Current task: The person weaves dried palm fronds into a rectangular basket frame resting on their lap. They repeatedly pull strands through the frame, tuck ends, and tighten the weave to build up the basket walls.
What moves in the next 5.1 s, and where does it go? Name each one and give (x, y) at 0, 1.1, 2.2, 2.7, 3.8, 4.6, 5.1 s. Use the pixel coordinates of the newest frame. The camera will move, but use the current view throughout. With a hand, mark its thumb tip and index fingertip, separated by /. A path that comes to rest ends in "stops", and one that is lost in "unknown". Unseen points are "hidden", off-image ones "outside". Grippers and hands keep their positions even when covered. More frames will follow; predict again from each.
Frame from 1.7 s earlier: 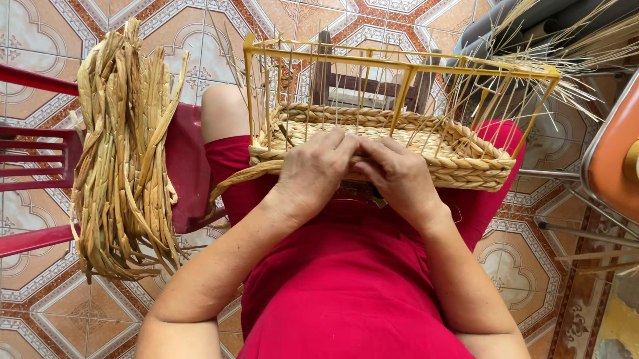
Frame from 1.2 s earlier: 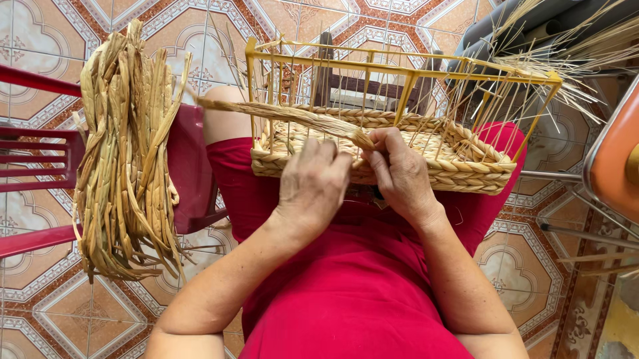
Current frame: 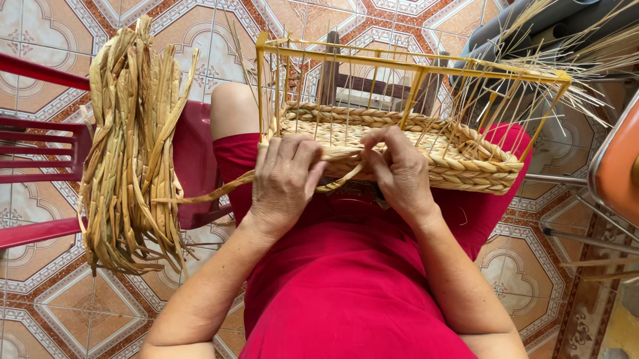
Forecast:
long dried palm strand: (238, 182) (237, 196) (331, 173) (202, 148) (296, 157) (242, 193) (206, 217)
short dried palm strand: (339, 182) (341, 118) hidden hidden (317, 173) (322, 148) (325, 131)
left hand: (324, 163)/(316, 143) (351, 139)/(342, 144) (336, 187)/(332, 142) (311, 163)/(302, 148) (309, 162)/(293, 134) (306, 153)/(313, 143) (323, 153)/(322, 148)
right hand: (368, 153)/(371, 144) (359, 147)/(359, 140) (355, 144)/(357, 134) (335, 160)/(335, 144) (338, 146)/(343, 136) (325, 151)/(321, 139) (330, 139)/(329, 136)

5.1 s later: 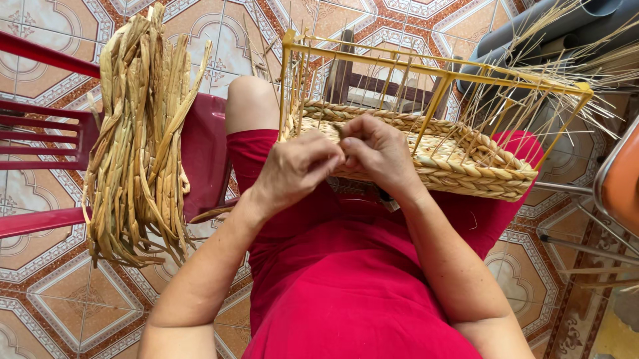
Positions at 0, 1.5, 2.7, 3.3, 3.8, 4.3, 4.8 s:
long dried palm strand: (215, 212) (285, 194) (285, 194) (285, 194) hidden hidden hidden
dried palm strand with thin tapered tip: (182, 113) (182, 113) (181, 124) (145, 114) (195, 170) (213, 179) (217, 182)
left hand: (339, 154)/(338, 149) (367, 256)/(374, 244) (181, 138)/(167, 134) (131, 122)/(154, 126) (309, 216)/(309, 171) (327, 167)/(330, 151) (328, 166)/(330, 148)
right hand: (345, 140)/(343, 137) (432, 158)/(427, 152) (439, 173)/(437, 164) (422, 180)/(419, 154) (383, 181)/(382, 177) (348, 151)/(349, 143) (351, 176)/(355, 171)

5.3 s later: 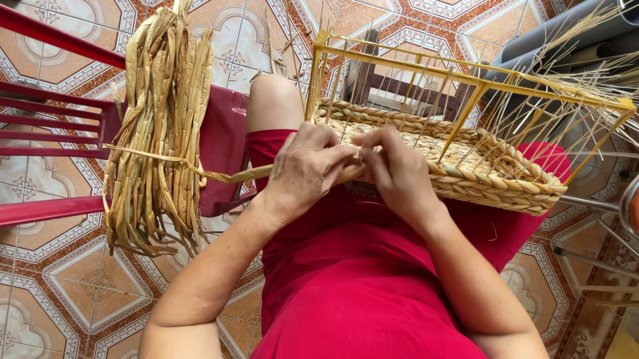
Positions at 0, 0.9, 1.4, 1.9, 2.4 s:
long dried palm strand: hidden (223, 161) (255, 126) (222, 106) (243, 148)
dried palm strand with thin tapered tip: (235, 177) (205, 180) (221, 184) (212, 202) (209, 199)
left hand: (349, 164)/(354, 148) (327, 149)/(321, 137) (346, 119)/(350, 117) (324, 161)/(310, 103) (323, 182)/(321, 143)
right hand: (366, 149)/(368, 145) (336, 160)/(340, 148) (355, 141)/(356, 136) (340, 151)/(331, 139) (341, 134)/(344, 128)

